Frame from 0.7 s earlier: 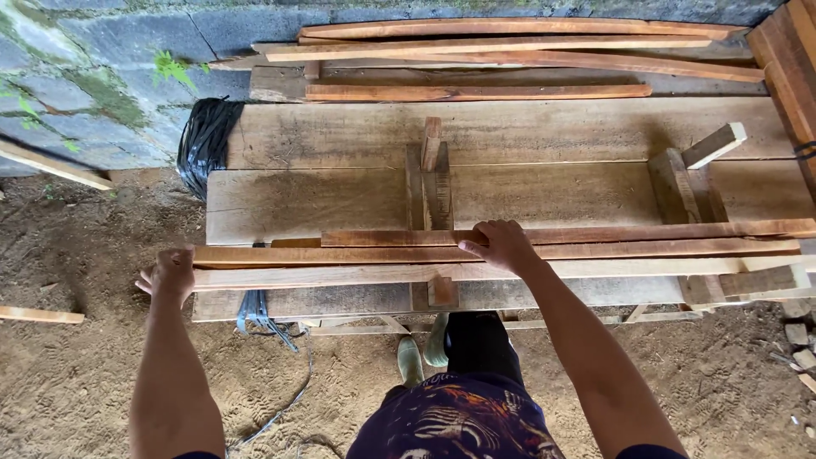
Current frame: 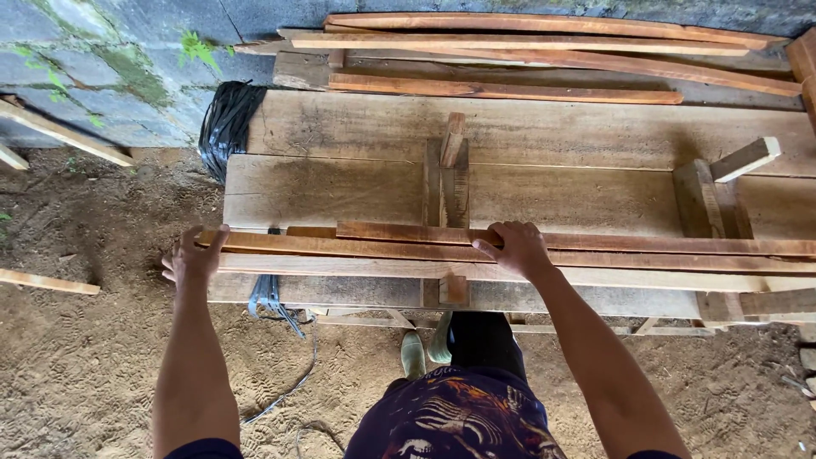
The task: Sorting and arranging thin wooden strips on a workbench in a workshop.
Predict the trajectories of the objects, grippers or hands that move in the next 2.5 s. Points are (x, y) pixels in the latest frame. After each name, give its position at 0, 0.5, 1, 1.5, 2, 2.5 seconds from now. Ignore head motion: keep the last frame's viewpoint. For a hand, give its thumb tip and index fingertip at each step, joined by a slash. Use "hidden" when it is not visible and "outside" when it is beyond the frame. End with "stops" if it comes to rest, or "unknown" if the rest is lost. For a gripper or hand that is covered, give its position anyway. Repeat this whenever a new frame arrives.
reddish-brown wooden strip: (576, 241) (565, 241) (552, 242) (537, 239) (523, 241) (516, 238)
left hand: (229, 227)/(201, 231) (229, 230)/(227, 210) (294, 229)/(281, 234) (248, 219)/(246, 218) (249, 222)/(240, 220) (235, 228)/(240, 230)
right hand: (475, 248)/(491, 238) (457, 244)/(474, 230) (466, 249)/(481, 234) (470, 243)/(484, 231) (451, 247)/(465, 231) (450, 240)/(456, 231)

